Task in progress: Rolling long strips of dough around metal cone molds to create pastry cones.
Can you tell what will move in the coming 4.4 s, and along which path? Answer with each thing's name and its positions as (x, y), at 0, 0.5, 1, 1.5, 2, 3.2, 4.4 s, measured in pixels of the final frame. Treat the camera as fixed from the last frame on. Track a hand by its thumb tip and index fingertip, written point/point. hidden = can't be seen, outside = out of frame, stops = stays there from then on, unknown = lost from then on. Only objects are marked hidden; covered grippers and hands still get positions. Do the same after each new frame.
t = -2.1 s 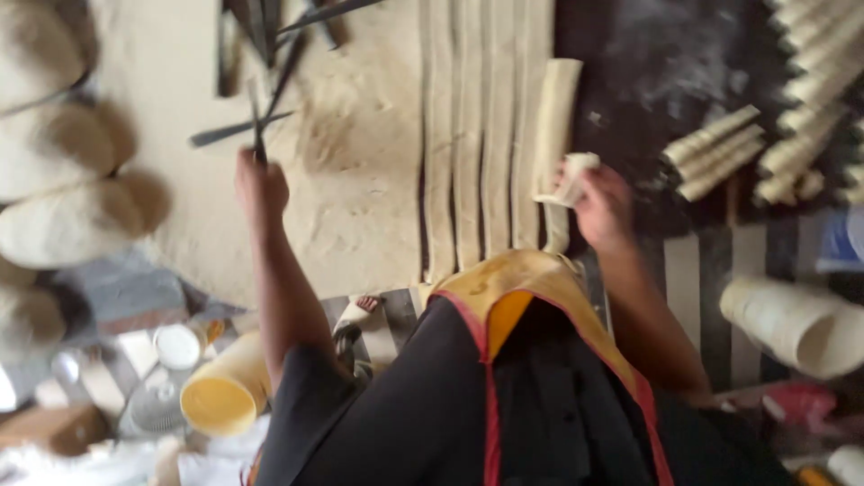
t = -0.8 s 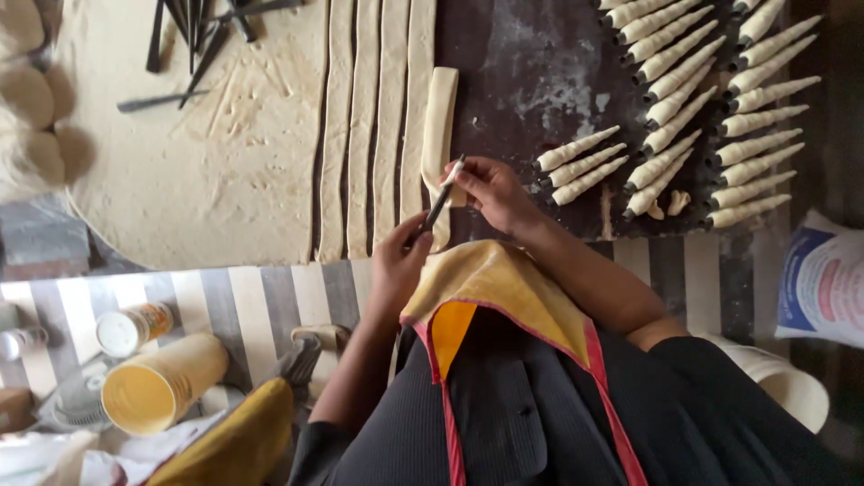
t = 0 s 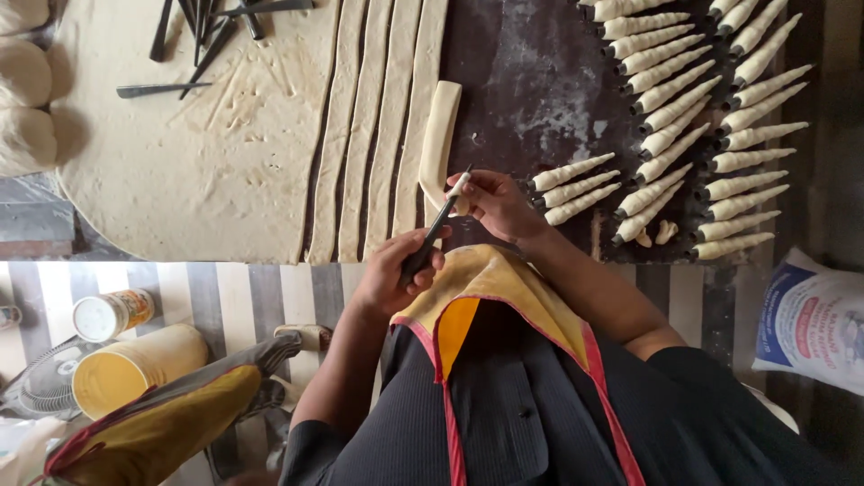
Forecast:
dark metal cone mold: (436, 227) (434, 232) (444, 215) (440, 225) (447, 207) (468, 197) (485, 196)
long strip of dough: (436, 149) (440, 148) (444, 150) (444, 152) (452, 150) (481, 147) (478, 149)
left hand: (413, 234)/(444, 234) (413, 238)/(445, 235) (425, 241)/(435, 224) (423, 240)/(445, 240) (420, 233)/(426, 219) (421, 200)/(427, 205) (430, 198)/(441, 200)
right hand: (466, 185)/(451, 182) (468, 191)/(455, 191) (469, 187)/(459, 183) (468, 183)/(454, 180) (462, 185)/(449, 178) (475, 201)/(470, 183) (476, 203)/(469, 185)

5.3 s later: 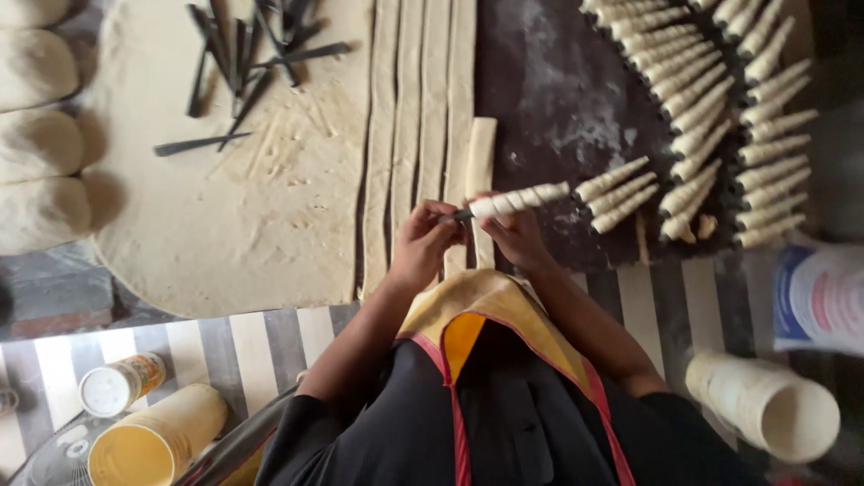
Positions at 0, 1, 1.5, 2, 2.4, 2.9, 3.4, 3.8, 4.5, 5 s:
dark metal cone mold: (505, 204) (513, 199) (512, 193) (512, 202) (512, 196) (509, 192) (490, 216) (512, 186) (573, 161) (587, 164)
long strip of dough: (479, 169) (481, 166) (481, 170) (483, 172) (481, 175) (484, 174) (471, 184) (473, 176) (439, 191) (439, 191)
left hand: (448, 215)/(452, 211) (454, 218)/(451, 215) (458, 220)/(455, 219) (457, 220)/(455, 221) (461, 225)/(456, 216) (462, 226)/(451, 217) (458, 213)/(453, 213) (492, 206)/(488, 187) (552, 179)/(554, 161) (458, 241)/(458, 229)
right hand: (480, 221)/(475, 202) (477, 223)/(477, 194) (477, 226)/(474, 198) (476, 231)/(473, 204) (473, 226)/(469, 203) (471, 226)/(466, 207) (457, 239)/(455, 237) (485, 222)/(475, 207) (558, 221)/(564, 203) (497, 205)/(493, 198)

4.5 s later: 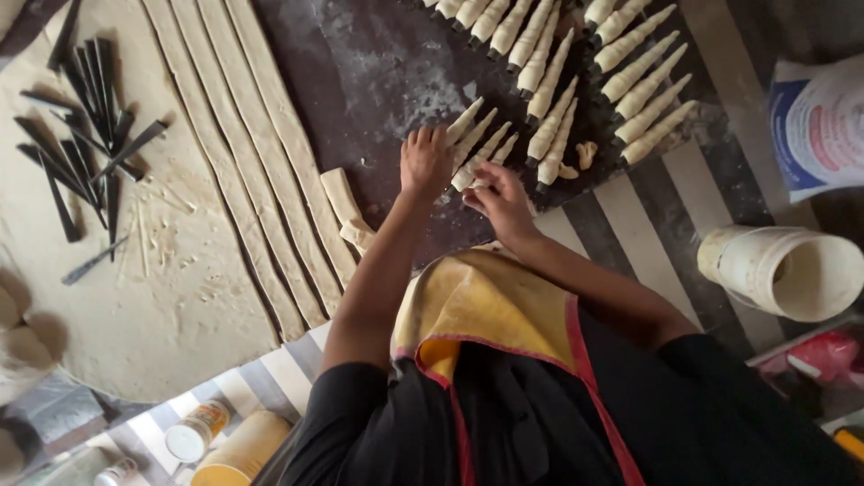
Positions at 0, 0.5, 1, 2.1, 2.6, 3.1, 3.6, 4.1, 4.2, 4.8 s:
dark metal cone mold: (456, 128) (479, 121) stops
dark metal cone mold: (92, 262) (92, 262) (92, 262) (198, 301) (312, 287) (369, 293) (366, 280) (369, 300) (368, 297) (361, 281)
long strip of dough: (347, 213) (347, 213) (360, 219) (367, 219) (360, 219) (373, 206) (374, 215) stops
left hand: (453, 148)/(447, 128) (381, 254)/(375, 243) (288, 304)/(286, 300) (226, 284)/(226, 269) (336, 284)/(334, 265) (382, 288)/(403, 275) (385, 287)/(379, 266) (373, 297)/(392, 278) (370, 296)/(390, 277) (381, 286)/(384, 274)
right hand: (475, 190)/(477, 167) (398, 207)/(393, 200) (357, 218)/(349, 214) (368, 218)/(363, 206) (371, 242)/(362, 234) (383, 220)/(372, 213) (385, 218)/(373, 218) (391, 207)/(386, 211) (392, 206)/(383, 211) (384, 214)/(372, 215)

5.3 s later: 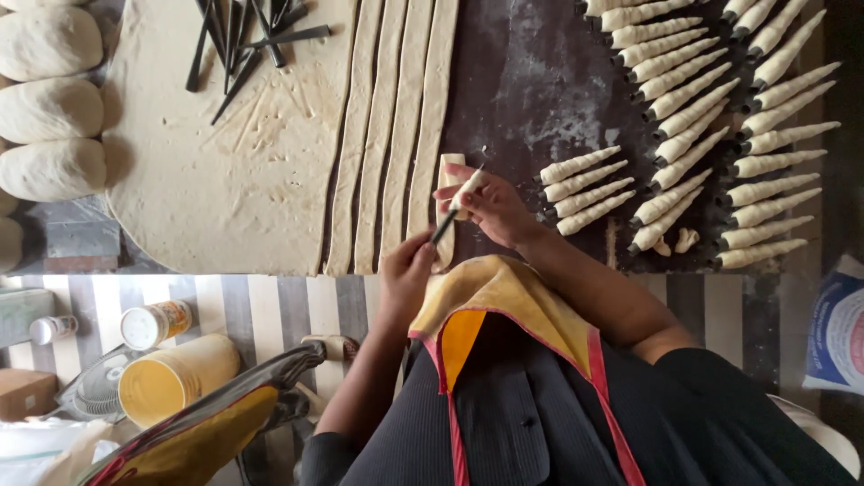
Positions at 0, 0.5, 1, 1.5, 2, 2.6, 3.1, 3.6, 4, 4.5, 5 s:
dark metal cone mold: (452, 213) (458, 205) (471, 174) (495, 181) (511, 177) (516, 179) (515, 166) (527, 178) (525, 187) (515, 188) (512, 205)
long strip of dough: (450, 186) (452, 178) (463, 190) (487, 199) (485, 202) (485, 208) (489, 214) (496, 238) (496, 252) stops
left hand: (427, 244)/(442, 237) (422, 234)/(438, 227) (418, 190)/(430, 192) (438, 181)/(452, 192) (452, 182)/(460, 187) (459, 187)/(457, 187) (461, 188)/(457, 187) (470, 206)/(464, 206) (460, 211)/(463, 214) (466, 222)/(459, 212) (481, 207)/(483, 198)
right hand: (465, 192)/(452, 166) (468, 194)/(453, 177) (469, 173)/(462, 157) (486, 176)/(481, 160) (489, 178)/(483, 160) (483, 188)/(476, 170) (482, 186)/(476, 170) (488, 209)/(486, 183) (483, 219)/(480, 196) (476, 221)/(477, 211) (472, 230)/(471, 224)

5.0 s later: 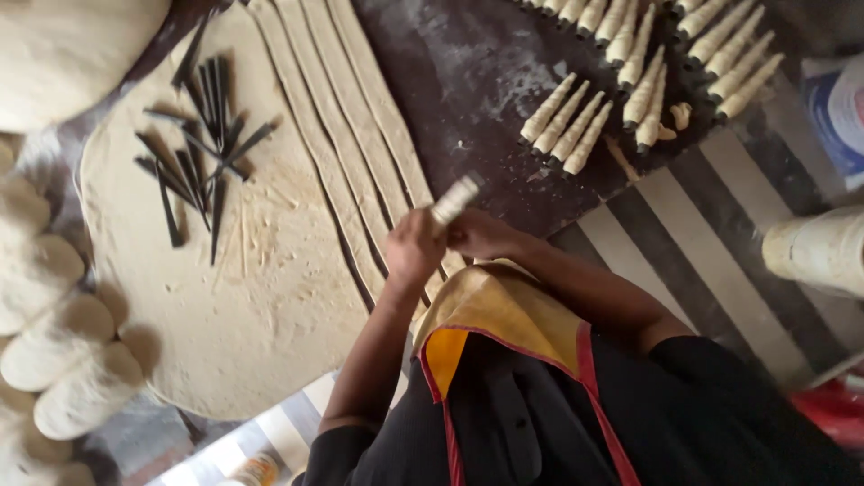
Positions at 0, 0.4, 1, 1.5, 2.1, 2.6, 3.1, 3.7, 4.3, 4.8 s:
dark metal cone mold: (448, 208) (495, 166) (540, 102) (532, 107) stops
dark metal cone mold: (243, 149) (243, 149) (243, 149) (243, 149) (224, 154) (319, 191) (384, 226) (420, 237) stops
long strip of dough: (474, 250) (477, 246) (482, 240) (476, 217) (483, 230) (474, 211) (462, 229) (464, 241) stops
left hand: (433, 218)/(430, 209) (482, 186)/(471, 170) (529, 134)/(524, 108) (422, 193)/(414, 176) (281, 153)/(276, 146) (332, 228)/(329, 234) (416, 256)/(416, 243) (417, 254)/(415, 237) (422, 261)/(411, 243) (423, 259)/(415, 239)
right hand: (441, 239)/(438, 234) (478, 210)/(469, 196) (521, 199)/(530, 182) (484, 232)/(480, 209) (498, 206)/(498, 199) (482, 174)/(468, 169) (456, 194)/(441, 193) (455, 209)/(444, 201) (447, 206)/(438, 187) (453, 197)/(441, 193)

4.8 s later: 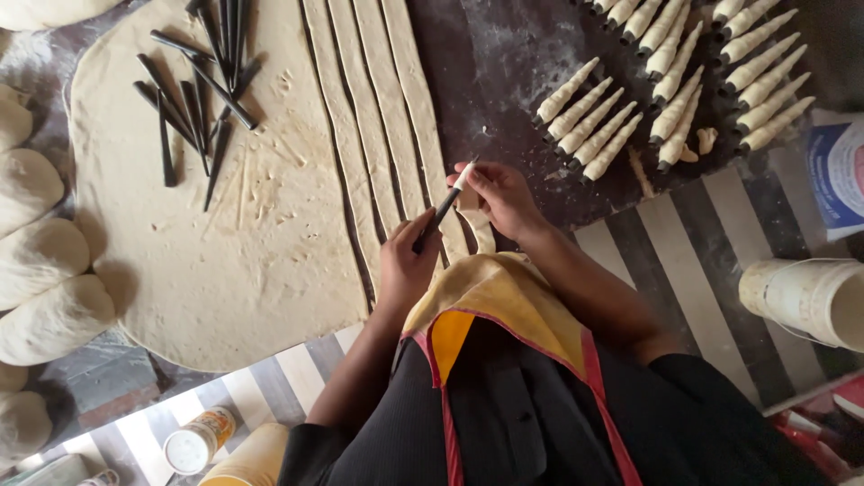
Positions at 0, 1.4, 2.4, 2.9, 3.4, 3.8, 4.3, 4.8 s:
dark metal cone mold: (445, 204) (450, 194) (450, 204) (458, 194) (461, 192) (470, 193) stops
long strip of dough: (474, 216) (470, 226) (472, 234) (472, 238) (468, 240) stops
left hand: (436, 229)/(431, 208) (412, 224)/(424, 219) (428, 229)/(425, 218) stops
right hand: (475, 171)/(461, 166) (464, 193)/(458, 176) (459, 210)/(452, 194) (456, 214)/(449, 199) (454, 213)/(447, 196) (453, 213)/(447, 198) (451, 220)/(447, 209) (450, 221)/(443, 209)

